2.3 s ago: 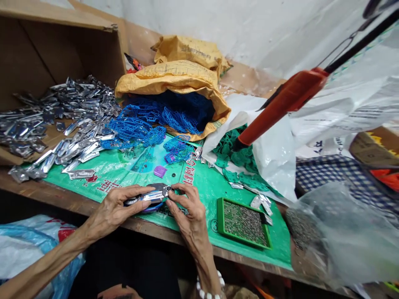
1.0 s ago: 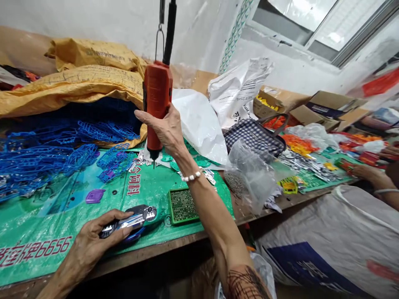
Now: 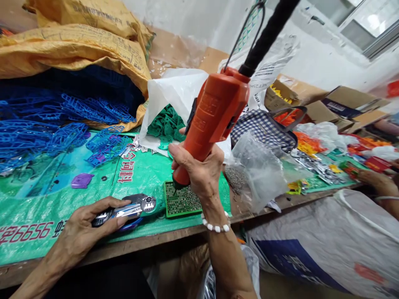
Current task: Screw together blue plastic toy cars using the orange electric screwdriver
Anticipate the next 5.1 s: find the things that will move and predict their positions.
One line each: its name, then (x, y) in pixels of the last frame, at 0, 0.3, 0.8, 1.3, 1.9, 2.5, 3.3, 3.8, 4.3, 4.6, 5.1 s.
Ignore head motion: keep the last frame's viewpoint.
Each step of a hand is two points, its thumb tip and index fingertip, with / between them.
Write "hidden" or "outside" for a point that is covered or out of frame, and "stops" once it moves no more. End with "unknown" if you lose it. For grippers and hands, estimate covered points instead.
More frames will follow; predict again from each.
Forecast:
orange electric screwdriver: (208, 123) (205, 127) (203, 126) (203, 126) (205, 71) hidden (143, 82) (146, 82) (147, 83) (147, 86) (132, 94)
toy car with chrome side panel: (125, 212) (126, 212) (126, 212) (126, 213) (134, 211) stops
left hand: (127, 213)/(127, 205) (127, 214)/(126, 207) (127, 215)/(127, 207) (126, 215)/(126, 207) (132, 214)/(137, 205) (134, 213)/(140, 206) (134, 212)/(140, 206) (133, 212)/(140, 206) (133, 213)/(141, 207) (133, 213)/(141, 207) (134, 215)/(146, 200)
right hand: (166, 143)/(182, 149) (165, 147)/(180, 137) (163, 149)/(179, 136) (163, 150)/(179, 151) (152, 121)/(170, 108) (106, 133)/(128, 113) (114, 133)/(137, 118) (117, 132)/(139, 121) (120, 130)/(142, 117) (122, 132)/(140, 116) (115, 135)/(132, 112)

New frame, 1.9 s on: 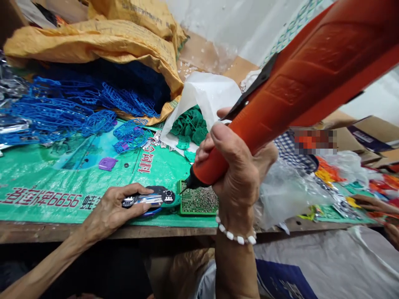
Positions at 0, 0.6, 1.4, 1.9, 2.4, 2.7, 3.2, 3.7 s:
orange electric screwdriver: (290, 91) (238, 85) (238, 93) (241, 94) (239, 94) (238, 96) (227, 102) (225, 102)
left hand: (149, 203)/(152, 195) (151, 202)/(155, 197) (151, 202)/(155, 197) (151, 202)/(156, 197) (151, 202)/(156, 199) (151, 202)/(156, 198) (151, 204)/(163, 192) (152, 204)/(163, 196)
right hand: (211, 124)/(221, 114) (168, 127)/(183, 112) (174, 128)/(189, 117) (177, 128)/(190, 120) (178, 127)/(193, 117) (179, 128)/(193, 116) (180, 130)/(192, 112) (180, 131)/(192, 117)

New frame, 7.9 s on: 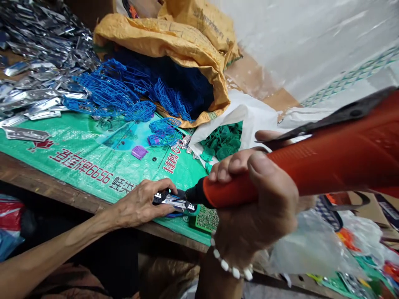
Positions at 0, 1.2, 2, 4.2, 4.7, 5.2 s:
orange electric screwdriver: (305, 166) (302, 155) (289, 105) stops
toy car with chrome side panel: (175, 203) (175, 204) (137, 172) hidden hidden hidden
black toy car chassis: hidden hidden hidden hidden (130, 139) (123, 165)
left hand: (174, 207)/(175, 199) (175, 207)/(172, 203) (131, 180)/(137, 169) (131, 146)/(129, 153) (124, 148)/(129, 155) (113, 153)/(124, 152)
right hand: (248, 150)/(251, 169) (219, 160)/(241, 141) (200, 177)/(233, 168) unknown

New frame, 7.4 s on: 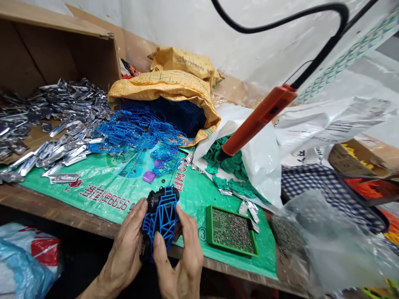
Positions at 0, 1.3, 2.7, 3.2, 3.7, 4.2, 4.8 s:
black toy car chassis: (156, 218) (177, 212) (168, 223) (170, 225) (169, 224) (171, 221) (161, 234)
blue plastic car frame: (162, 218) (175, 210) (169, 217) (171, 219) (171, 217) (171, 215) (157, 218)
right hand: (162, 236)/(178, 209) (184, 204)/(180, 206) (189, 199)/(195, 218) (191, 205)/(193, 213) (193, 212)/(195, 216) (190, 211)/(188, 217) (202, 205)/(198, 224)

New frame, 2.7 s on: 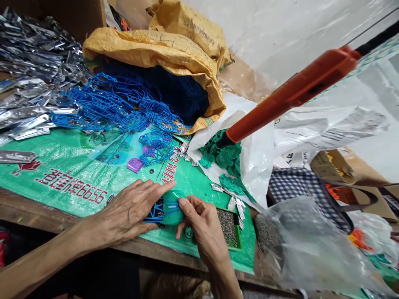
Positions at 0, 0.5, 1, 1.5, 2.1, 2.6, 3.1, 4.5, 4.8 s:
black toy car chassis: (153, 218) (154, 220) (154, 219) (156, 217) (142, 236) (145, 244) (134, 235) (154, 223) (151, 222)
blue plastic car frame: (155, 211) (156, 213) (156, 212) (157, 210) (139, 217) (128, 241) (118, 224) (157, 219) (150, 216)
green plastic car hood: (173, 208) (172, 209) (173, 213) (174, 211) (174, 210) (168, 204) (155, 215) (173, 215) (170, 211)
purple plastic car roof: (135, 164) (135, 164) (135, 164) (135, 164) (135, 164) (135, 164) (135, 164) (161, 156) (161, 212)
left hand: (153, 219)/(170, 188) (156, 218)/(173, 199) (155, 220)/(176, 203) (155, 217)/(175, 209) (154, 231)/(164, 206) (147, 222)/(157, 214) (130, 237)/(149, 207) (157, 229)/(165, 201) (152, 224)/(157, 183)
right hand: (179, 195)/(184, 215) (181, 200)/(181, 208) (182, 208)/(183, 210) (178, 208)/(175, 212) (195, 205)/(187, 225) (171, 213)/(171, 212) (173, 217)/(175, 192) (162, 161)/(162, 169) (170, 208)/(181, 190)

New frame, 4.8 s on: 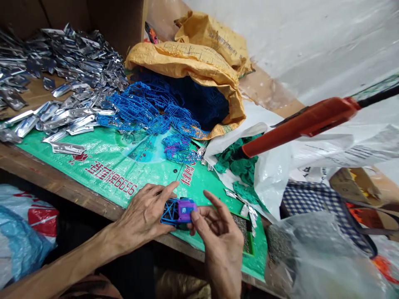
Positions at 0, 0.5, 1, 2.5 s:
black toy car chassis: (171, 218) (165, 217) hidden (160, 216)
blue plastic car frame: (171, 212) (162, 216) (164, 215) (155, 212)
green plastic car hood: (190, 210) (187, 204) hidden (184, 216)
purple plastic car roof: (186, 209) (167, 207) (167, 207) (170, 210)
left hand: (170, 220)/(180, 183) (170, 219)/(180, 183) (171, 219)/(184, 182) (163, 211)/(173, 207)
right hand: (194, 206)/(202, 192) (176, 212)/(173, 205) (169, 216)/(165, 205) (167, 215)/(173, 203)

